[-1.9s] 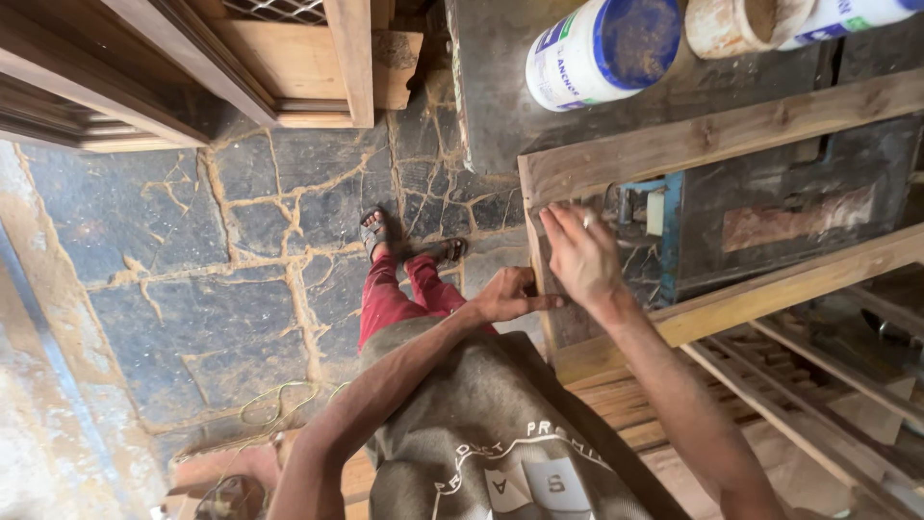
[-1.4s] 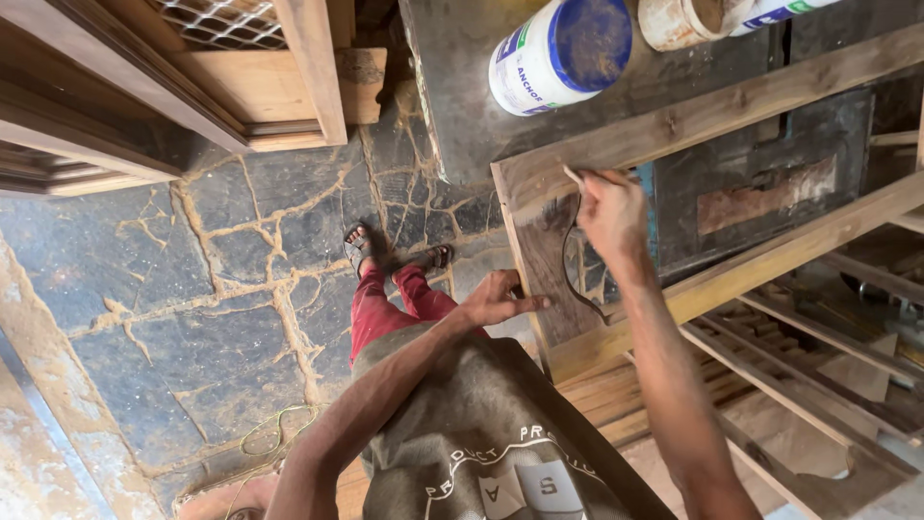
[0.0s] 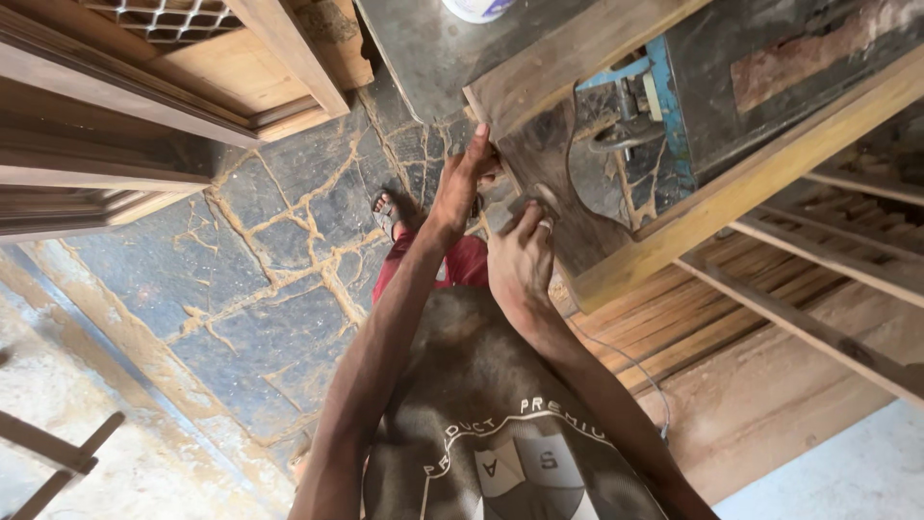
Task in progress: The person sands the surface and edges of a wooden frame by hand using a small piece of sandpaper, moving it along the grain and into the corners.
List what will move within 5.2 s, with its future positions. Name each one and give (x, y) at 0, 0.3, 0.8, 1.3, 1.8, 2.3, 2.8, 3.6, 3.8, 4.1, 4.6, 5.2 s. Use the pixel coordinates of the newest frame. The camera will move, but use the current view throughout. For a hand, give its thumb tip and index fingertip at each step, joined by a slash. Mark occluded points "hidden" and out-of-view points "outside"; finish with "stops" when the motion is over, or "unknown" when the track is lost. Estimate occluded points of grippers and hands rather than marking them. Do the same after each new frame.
small flat sanding piece (sandpaper or scraper): (540, 199) (538, 203) (558, 223) (589, 245) (575, 264) (568, 251) (581, 289) (615, 308) (628, 273) (629, 284) (666, 254) (623, 298)
left hand: (475, 131)/(500, 148) (451, 149)/(491, 147) (444, 222)/(479, 196) (477, 313)/(477, 285) (519, 311)/(566, 286) (490, 323)/(565, 286) (493, 316)/(573, 285) (511, 315)/(574, 289) (549, 308)/(578, 291) (597, 317)/(600, 299) (601, 320)/(598, 294) (601, 329)/(596, 300)
right hand: (510, 226)/(530, 200) (552, 242)/(539, 217) (587, 219)/(563, 213) (603, 242)/(593, 241) (587, 291)/(581, 282) (588, 246)/(580, 243) (602, 309)/(584, 291) (629, 302)/(618, 299) (649, 275)/(635, 274) (646, 297)/(626, 286) (676, 257)/(675, 256) (646, 294)/(621, 288)

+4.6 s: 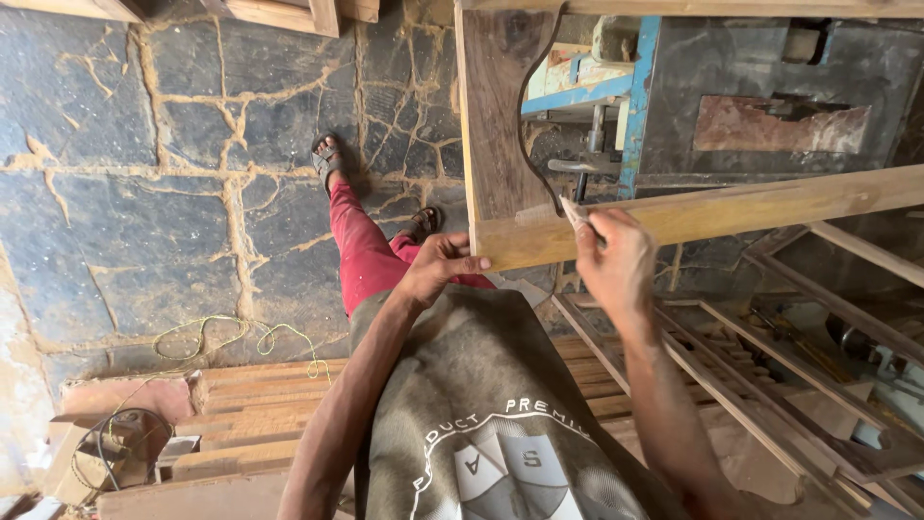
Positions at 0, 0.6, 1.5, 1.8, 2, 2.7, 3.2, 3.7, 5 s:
small flat sanding piece (sandpaper or scraper): (575, 217) (516, 237) (582, 254) (602, 255) (605, 253) (549, 252) (518, 245) (465, 278) (640, 352)
left hand: (486, 263)/(495, 241) (482, 269)/(491, 241) (485, 229)/(495, 165) (398, 84)/(352, 31) (399, 154)/(379, 139) (404, 214)/(398, 211) (431, 112)/(426, 94) (533, 48)/outside (566, 113)/(543, 45)
right hand: (581, 222)/(581, 223) (539, 242)/(520, 225) (587, 264)/(582, 253) (604, 267)/(602, 254) (613, 260)/(613, 250) (563, 257)/(559, 248) (533, 247)/(527, 240) (480, 286)/(471, 269) (650, 358)/(651, 347)

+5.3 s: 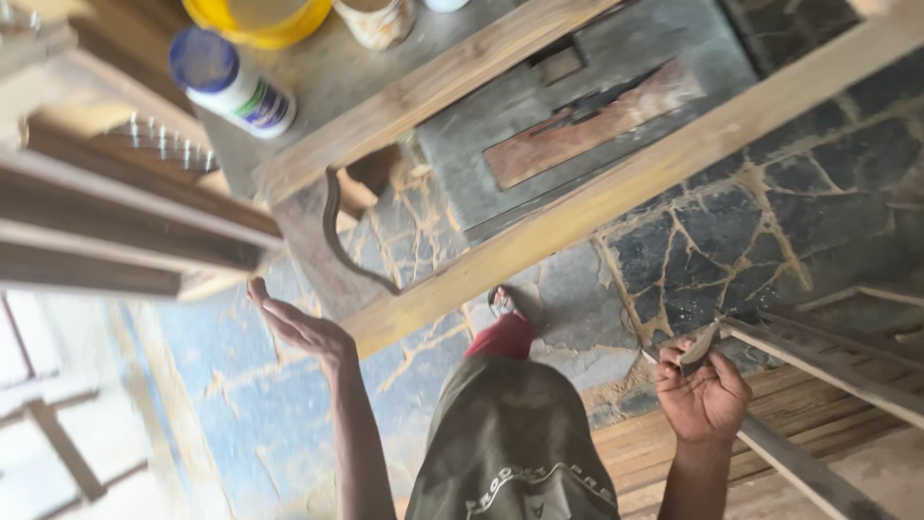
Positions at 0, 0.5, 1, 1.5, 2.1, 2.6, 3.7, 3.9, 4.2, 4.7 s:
small flat sanding piece (sandpaper or scraper): (697, 348) (663, 303) (664, 279) (756, 139) (735, 145) (714, 147) (854, 213) (880, 221) (876, 193) outside
left hand: (269, 305)/(254, 282) (293, 349)/(261, 320) (385, 333)/(356, 312) (591, 197)/(547, 175) (594, 173)/(544, 155) (586, 176)/(537, 155) (580, 178)/(535, 163) (611, 174)/(565, 151) (696, 147)/(635, 125) (783, 59)/(747, 38)
right hand: (710, 356)/(704, 338) (684, 297)/(668, 286) (686, 272)/(669, 265) (764, 162)/(760, 136) (752, 169)/(747, 155) (721, 174)/(719, 155) (864, 219)/(854, 216) (887, 221)/(880, 220) (887, 200)/(883, 198) outside

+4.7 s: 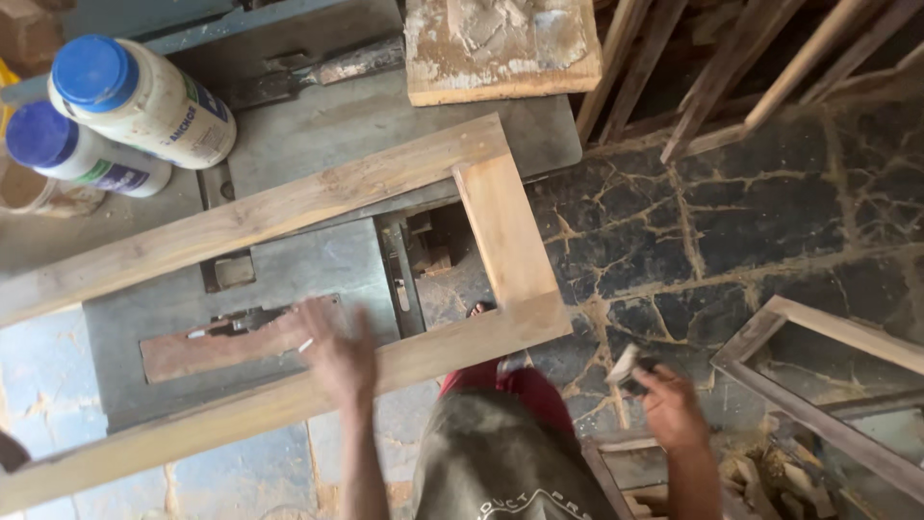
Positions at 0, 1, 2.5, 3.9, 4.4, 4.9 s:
small flat sanding piece (sandpaper or scraper): (630, 370) (631, 218) (581, 220) (636, 284) (642, 301) (638, 275)
left hand: (363, 310)/(308, 299) (560, 272)/(508, 271) (540, 254)/(518, 261) (583, 211)/(557, 232) stops
right hand: (641, 372)/(638, 367) (641, 218)/(641, 229) (589, 218)/(582, 219) (642, 291)/(638, 277) (652, 309)/(646, 293) (647, 286)/(645, 271)

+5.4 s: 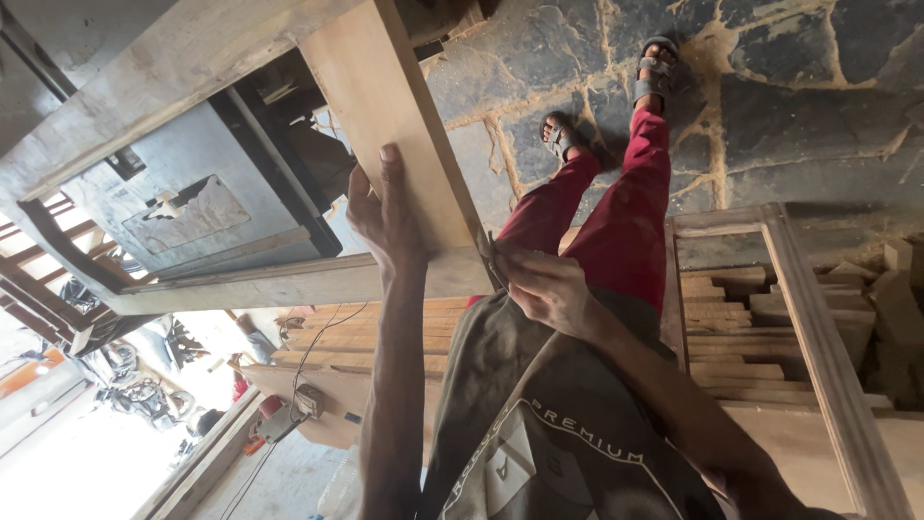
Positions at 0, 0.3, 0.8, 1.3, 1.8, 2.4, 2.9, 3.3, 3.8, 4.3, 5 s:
small flat sanding piece (sandpaper or scraper): (494, 261) (550, 246) (515, 263) (519, 245) (500, 232) (580, 148) (487, 216) (478, 233) (492, 261) (513, 216) (489, 247)
left hand: (387, 150)/(394, 154) (387, 145)/(393, 147) (404, 137)/(402, 141) (416, 145)/(408, 150) (407, 152)/(395, 148) (391, 162)/(393, 165) (382, 163)/(397, 168) (380, 148)/(403, 153) (374, 131)/(397, 133) (367, 128)/(394, 138) (375, 116)/(403, 132)
right hand: (510, 279)/(500, 266) (552, 262)/(544, 254) (511, 242)/(507, 253) (512, 219)/(510, 225) (508, 202)/(499, 211) (596, 158)/(583, 144) (500, 210)/(487, 201) (505, 239)/(478, 223) (514, 262)/(489, 247) (516, 229)/(506, 208) (503, 271)/(499, 255)

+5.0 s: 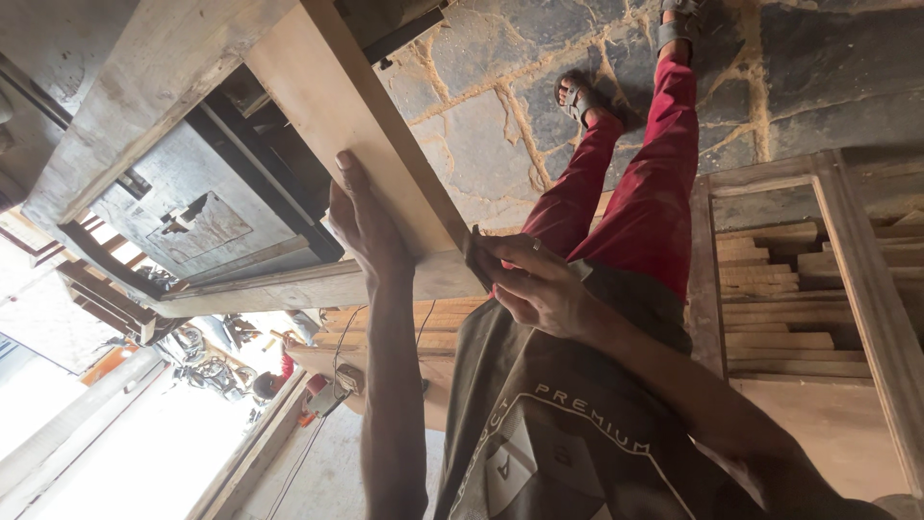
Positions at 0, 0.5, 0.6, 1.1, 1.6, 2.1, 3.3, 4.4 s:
small flat sanding piece (sandpaper or scraper): (481, 260) (501, 244) (480, 226) (491, 274) (525, 227) (512, 148) (356, 23) (482, 119)
left hand: (340, 156)/(378, 160) (344, 156)/(383, 152) (346, 154)/(387, 155) (353, 156)/(387, 151) (348, 171)/(380, 157) (360, 170)/(388, 167) (372, 188)/(390, 191) (370, 176)/(388, 180)
right hand: (499, 281)/(490, 269) (512, 249)/(501, 236) (495, 231)/(482, 220) (511, 287)/(486, 268) (529, 227)/(531, 234) (519, 139)/(489, 141) (391, 42)/(345, 17) (496, 119)/(476, 114)

